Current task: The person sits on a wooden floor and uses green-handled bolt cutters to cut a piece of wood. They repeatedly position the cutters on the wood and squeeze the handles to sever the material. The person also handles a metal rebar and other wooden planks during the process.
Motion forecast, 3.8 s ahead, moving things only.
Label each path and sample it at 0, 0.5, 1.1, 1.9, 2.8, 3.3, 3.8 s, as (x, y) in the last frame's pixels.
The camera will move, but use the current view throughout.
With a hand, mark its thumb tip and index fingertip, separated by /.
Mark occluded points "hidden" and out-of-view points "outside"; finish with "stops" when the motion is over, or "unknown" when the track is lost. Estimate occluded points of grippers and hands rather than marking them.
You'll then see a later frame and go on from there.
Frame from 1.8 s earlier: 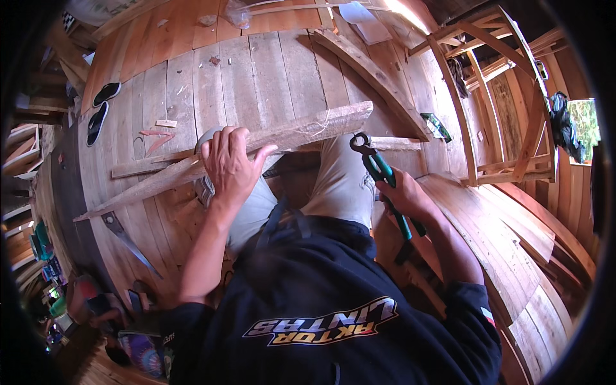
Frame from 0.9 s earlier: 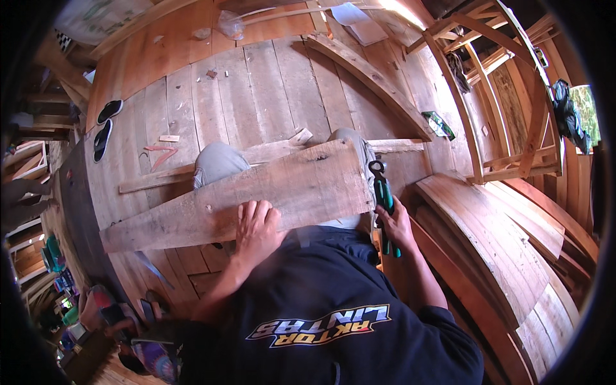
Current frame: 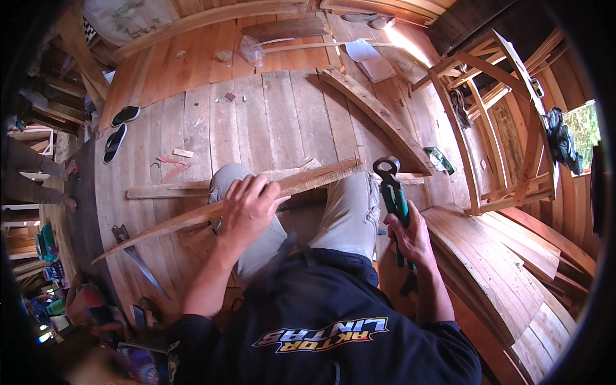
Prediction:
long tapered wooden plank: (236, 202) (249, 213) (249, 213) (251, 208) (230, 185) (228, 187) (237, 203)
green-handled cutting pincers: (395, 198) (411, 195) (411, 204) (399, 214) (362, 207) (359, 209) (362, 229)
left hand: (283, 200)/(273, 191) (289, 215)/(295, 201) (290, 218)/(296, 203) (287, 215)/(295, 201) (274, 177)/(270, 160) (269, 182)/(268, 165) (268, 203)/(272, 190)
right hand: (391, 214)/(393, 214) (421, 217)/(426, 198) (418, 225)/(427, 209) (409, 236)/(415, 218) (363, 224)/(362, 212) (369, 227)/(355, 210) (377, 245)/(369, 235)

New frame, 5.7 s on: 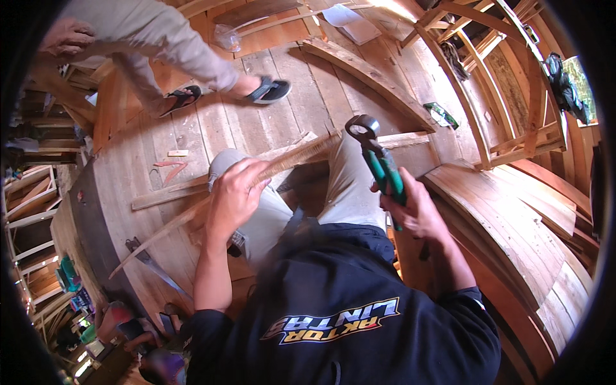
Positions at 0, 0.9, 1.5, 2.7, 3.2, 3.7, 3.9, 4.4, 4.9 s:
long tapered wooden plank: (226, 188) (239, 201) (242, 201) (245, 196) (218, 184) stops
green-handled cutting pincers: (381, 167) (395, 168) (403, 142) (393, 165) (403, 162) (351, 186) (352, 176) (343, 182) (350, 187)
left hand: (264, 181)/(265, 163) (278, 205)/(287, 186) (279, 204)/(286, 188) (279, 207)/(287, 193) (261, 173)/(258, 160) (254, 161)/(250, 150) (253, 161)/(249, 149) (252, 165)/(250, 153) (255, 167)/(253, 155)
right hand: (386, 198)/(385, 186) (420, 187)/(421, 157) (430, 172)/(420, 132) (423, 193)/(415, 159) (381, 194)/(376, 171) (353, 201)/(345, 193) (355, 192)/(344, 176) (356, 197)/(348, 187) (365, 199)/(356, 189)

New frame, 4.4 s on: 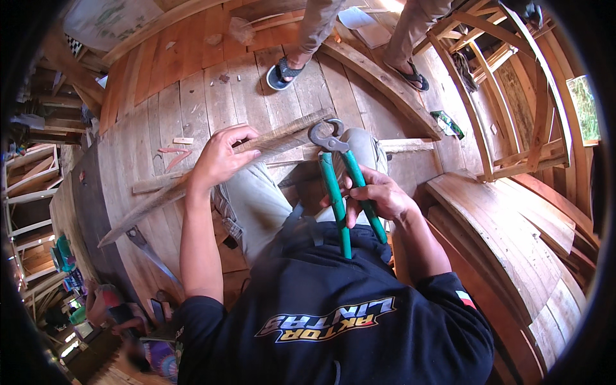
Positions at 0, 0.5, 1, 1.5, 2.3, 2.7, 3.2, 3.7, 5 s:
long tapered wooden plank: (218, 167) (221, 168) (224, 174) (223, 178) (221, 164) (223, 165) (222, 167) (218, 168) (215, 167)
green-handled cutting pincers: (345, 178) (351, 183) (350, 186) (342, 192) (347, 178) (343, 180) (344, 184) (341, 180) (346, 179)
left hand: (255, 156)/(254, 144) (257, 158)/(257, 146) (260, 163)/(262, 150) (262, 165)/(264, 154) (254, 155)/(255, 142) (254, 158)/(256, 145) (255, 160)/(259, 148) (255, 157)/(256, 143) (255, 156)/(257, 140)
right hand: (356, 194)/(349, 183) (365, 196)/(356, 186) (357, 197)/(348, 185) (349, 219)/(330, 184) (356, 197)/(351, 183) (346, 193)/(341, 186) (352, 193)/(325, 186) (344, 173)/(327, 204) (347, 170)/(326, 195)

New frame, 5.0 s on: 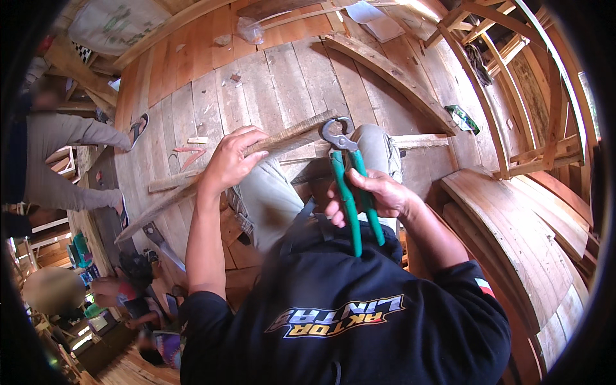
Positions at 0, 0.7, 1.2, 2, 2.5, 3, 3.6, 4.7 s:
long tapered wooden plank: (223, 167) (222, 165) (226, 166) (228, 169) (235, 174) (234, 170) (232, 173) (228, 163)
green-handled cutting pincers: (351, 177) (350, 169) (369, 170) (366, 176) (368, 187) (359, 183) (361, 185) (345, 179)
left hand: (262, 155)/(264, 140) (263, 152)/(263, 137) (265, 156)/(267, 141) (268, 158)/(275, 143) (274, 167)/(281, 153) (270, 158)/(276, 145) (271, 162)/(276, 148) (269, 151)/(269, 135)
right hand: (352, 168)/(332, 193) (343, 170)/(334, 185) (361, 181)/(362, 185) (367, 172)/(355, 187) (367, 183)/(355, 200) (355, 176)/(346, 194) (360, 188)/(343, 194) (342, 179)/(324, 182)

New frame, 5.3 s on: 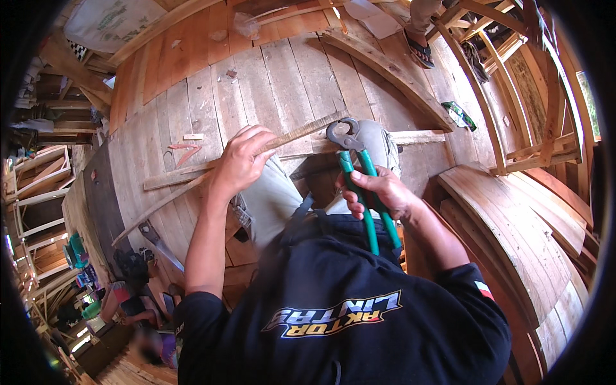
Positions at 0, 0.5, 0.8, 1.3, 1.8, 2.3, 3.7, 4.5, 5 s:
green-handled cutting pincers: (360, 177) (344, 172) (323, 176) (351, 173) (353, 176) (330, 176) (344, 177) (355, 176) (346, 172)
left hand: (272, 150)/(274, 138) (273, 143)/(269, 131) (273, 142)/(269, 131) (270, 144)/(266, 132) (275, 147)/(273, 137) (273, 142)/(268, 135) (271, 151)/(266, 139) (270, 154)/(265, 142) (252, 159)/(243, 154)
right hand: (355, 170)/(341, 184) (336, 166)/(327, 178) (316, 168)/(305, 176) (350, 165)/(329, 176) (344, 164)/(338, 184) (323, 162)/(312, 175) (337, 209)/(319, 197) (352, 192)/(349, 206) (337, 186)/(335, 201)

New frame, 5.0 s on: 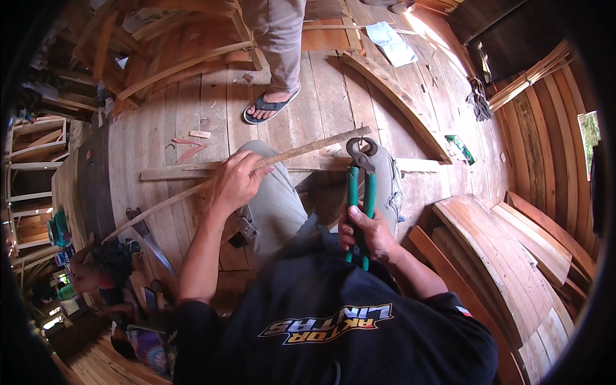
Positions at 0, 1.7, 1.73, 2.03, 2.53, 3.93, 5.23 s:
long tapered wooden plank: (235, 172) (230, 169) (229, 169) (217, 173) (201, 191) (235, 177) (265, 177)
green-handled cutting pincers: (361, 193) (330, 175) (332, 174) (360, 181) (378, 182) (482, 157) (386, 214)
left hand: (270, 167)/(260, 160) (269, 157)/(258, 151) (269, 157)/(258, 151) (275, 154)/(261, 153) (277, 163)/(265, 157) (342, 160)/(340, 152) (338, 140)/(333, 132)
right hand: (353, 205)/(347, 219) (317, 183)/(311, 193) (319, 183)/(312, 193) (348, 189)/(342, 197) (370, 181)/(361, 183) (474, 160)/(462, 144) (376, 228)/(378, 228)

